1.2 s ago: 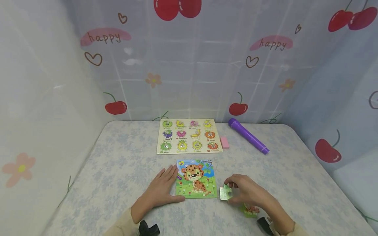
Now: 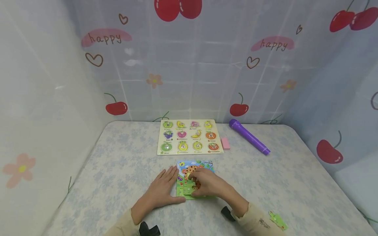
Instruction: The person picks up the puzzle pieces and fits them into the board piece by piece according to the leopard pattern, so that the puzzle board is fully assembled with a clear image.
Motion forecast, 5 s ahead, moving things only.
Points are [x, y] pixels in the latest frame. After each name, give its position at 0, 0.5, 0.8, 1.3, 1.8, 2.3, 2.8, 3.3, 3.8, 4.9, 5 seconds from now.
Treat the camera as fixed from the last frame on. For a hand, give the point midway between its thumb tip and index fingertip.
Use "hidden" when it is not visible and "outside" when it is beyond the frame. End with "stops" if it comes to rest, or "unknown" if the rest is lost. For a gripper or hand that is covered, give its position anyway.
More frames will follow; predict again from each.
right hand: [192, 188] [188, 189] [187, 189] [187, 189] [187, 189] [188, 190] [193, 190] [210, 190] [232, 198] [253, 212] [254, 212]

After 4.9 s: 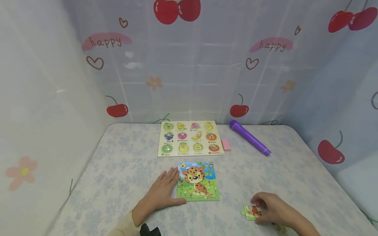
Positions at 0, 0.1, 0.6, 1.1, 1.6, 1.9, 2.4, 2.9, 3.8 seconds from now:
leopard body puzzle piece: [252, 212] [252, 212] [252, 212] [252, 211] [250, 205] [245, 200] [227, 190] [207, 188] [200, 189]
right hand: [254, 213] [255, 213] [256, 216] [257, 214] [254, 209] [249, 204] [231, 192] [213, 190] [203, 191]

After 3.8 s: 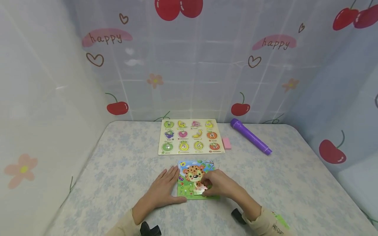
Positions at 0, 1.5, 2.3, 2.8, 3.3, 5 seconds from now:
right hand: [203, 190] [202, 190] [203, 189] [207, 188] [224, 188] [278, 222]

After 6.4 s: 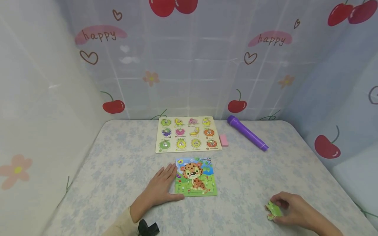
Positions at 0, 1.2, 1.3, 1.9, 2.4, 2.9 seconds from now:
green leopard tail puzzle piece: [274, 210] [231, 180] [227, 179] [210, 183] stops
right hand: [273, 211] [232, 182] [228, 181] [212, 183] [208, 185] [208, 186]

